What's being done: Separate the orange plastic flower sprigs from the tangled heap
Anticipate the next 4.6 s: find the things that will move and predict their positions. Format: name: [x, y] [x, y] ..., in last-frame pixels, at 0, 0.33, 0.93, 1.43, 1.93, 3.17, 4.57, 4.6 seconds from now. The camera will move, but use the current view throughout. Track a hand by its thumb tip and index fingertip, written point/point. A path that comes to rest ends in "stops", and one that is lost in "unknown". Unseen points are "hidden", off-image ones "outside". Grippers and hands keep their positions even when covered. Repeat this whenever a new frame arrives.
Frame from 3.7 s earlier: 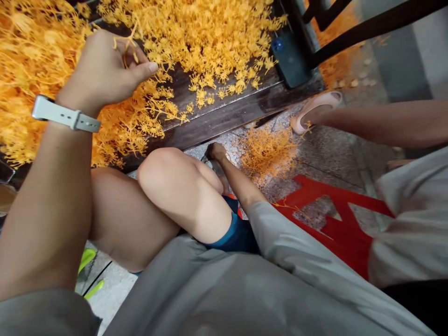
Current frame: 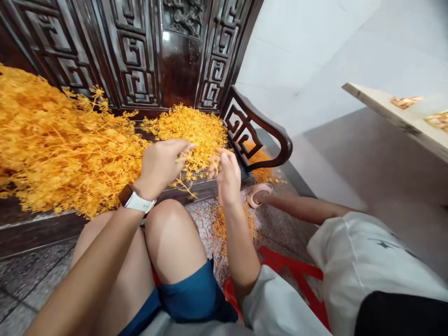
long orange plastic flower sprig: [190, 170] [216, 148] [137, 133] [132, 137] [129, 153] [89, 103] [114, 144] [115, 146]
left hand: [194, 145]/[189, 151] [208, 150]/[207, 149] [146, 133]/[152, 131] [145, 112]/[149, 128] [163, 135]/[160, 147] [116, 98]/[122, 118] [134, 145]/[135, 143] [135, 146]/[136, 144]
right hand: [223, 148]/[217, 150] [221, 128]/[222, 131] [288, 153]/[281, 157] [216, 144]/[214, 139] [200, 121]/[203, 97] [212, 115]/[195, 125] unknown

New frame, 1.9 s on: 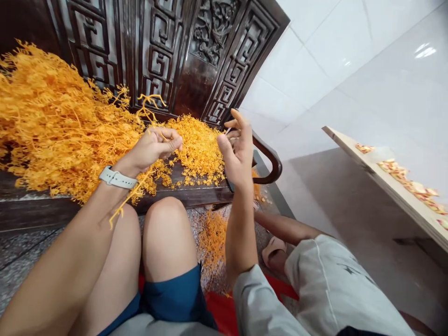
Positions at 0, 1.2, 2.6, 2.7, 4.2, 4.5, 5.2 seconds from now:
long orange plastic flower sprig: [154, 149] [126, 101] [135, 139] [135, 140] hidden hidden hidden
orange plastic flower sprig: hidden hidden hidden hidden [210, 129] [241, 114] [274, 116]
left hand: [189, 140]/[178, 149] [150, 102]/[149, 119] [152, 143]/[152, 141] [152, 144]/[152, 143] unknown
right hand: [223, 134]/[225, 117] [223, 131]/[207, 136] unknown

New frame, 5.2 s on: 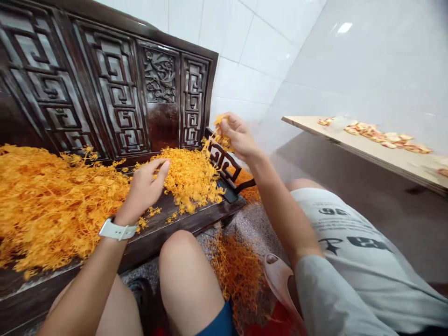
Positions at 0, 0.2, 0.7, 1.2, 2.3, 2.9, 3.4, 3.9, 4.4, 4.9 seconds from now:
orange plastic flower sprig: [218, 135] [181, 146] [145, 155] [143, 164] [143, 160] [126, 157] [152, 162] [129, 159] [151, 168] [133, 166]
left hand: [169, 166]/[172, 165] [184, 158]/[182, 157] [144, 156]/[147, 160] [140, 163]/[142, 172] [147, 161]/[143, 174] [127, 156]/[127, 162] [159, 164]/[152, 175] [138, 158]/[136, 162] [161, 171]/[148, 179] [136, 160]/[135, 172]
right hand: [220, 118]/[217, 125] [182, 135]/[182, 140] [152, 136]/[154, 151] [155, 144]/[150, 156] [149, 157]/[153, 161] [180, 150]/[170, 154] [157, 160]/[160, 161] [181, 161]/[168, 171] [152, 165]/[156, 167] [179, 187]/[175, 195]

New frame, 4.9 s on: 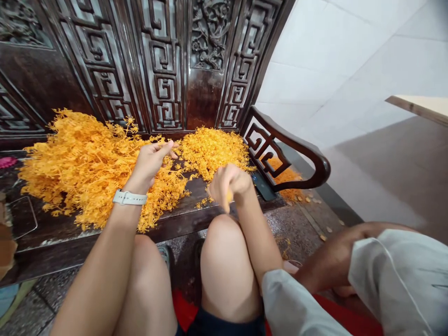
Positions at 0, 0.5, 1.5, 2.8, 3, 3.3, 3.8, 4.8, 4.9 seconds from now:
orange plastic flower sprig: [172, 148] [186, 154] [176, 137] hidden hidden hidden hidden hidden hidden
orange plastic flower sprig: hidden hidden hidden [176, 159] [179, 151] [179, 151] [181, 145] [157, 131] [168, 127]
left hand: [176, 141]/[174, 155] [188, 155]/[187, 166] [179, 139]/[180, 143] [171, 131]/[170, 133] [174, 133]/[177, 136] [187, 143]/[184, 147] [188, 148]/[183, 157] [172, 129]/[173, 134] [181, 135]/[179, 136]
right hand: [227, 185]/[217, 191] [191, 148]/[191, 150] [220, 134]/[208, 138] [176, 168]/[177, 160] [181, 159]/[183, 161] [179, 160]/[181, 158] [183, 161]/[187, 166] [192, 155]/[194, 154] [194, 151]/[196, 152]

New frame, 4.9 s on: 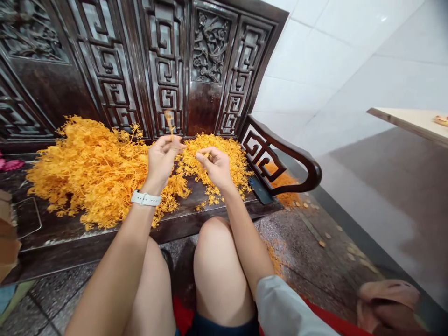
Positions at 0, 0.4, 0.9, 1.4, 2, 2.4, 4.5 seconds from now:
orange plastic flower sprig: [171, 133] [202, 163] hidden hidden hidden hidden hidden
orange plastic flower sprig: hidden hidden hidden [183, 137] [182, 136] [197, 146] [176, 137]
left hand: [184, 140]/[181, 141] [211, 162]/[208, 166] [189, 143]/[188, 149] [178, 141]/[179, 146] [177, 145]/[175, 147] [190, 155]/[187, 154] [183, 140]/[180, 141]
right hand: [195, 155]/[197, 156] [219, 140]/[220, 150] [191, 208]/[190, 220] [221, 140]/[214, 144] [220, 188]/[206, 196] [213, 141]/[209, 145] unknown

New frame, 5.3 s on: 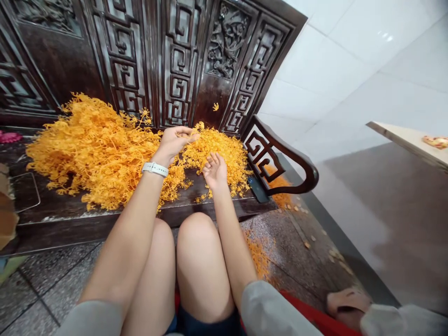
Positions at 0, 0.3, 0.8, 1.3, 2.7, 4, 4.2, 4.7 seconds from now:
orange plastic flower sprig: [194, 133] [203, 151] [202, 151] [195, 135] [191, 125] hidden hidden hidden
orange plastic flower sprig: hidden hidden hidden hidden hidden [220, 163] [219, 148] [221, 142]
left hand: [202, 138]/[195, 133] [205, 159]/[205, 152] [208, 151]/[204, 150] [199, 139]/[192, 140] [196, 127]/[188, 135] [227, 166]/[219, 159] [227, 155]/[213, 153] [220, 151]/[212, 155]
right hand: [217, 149]/[212, 152] [207, 148]/[208, 148] [207, 148]/[205, 149] [221, 180]/[206, 179] unknown

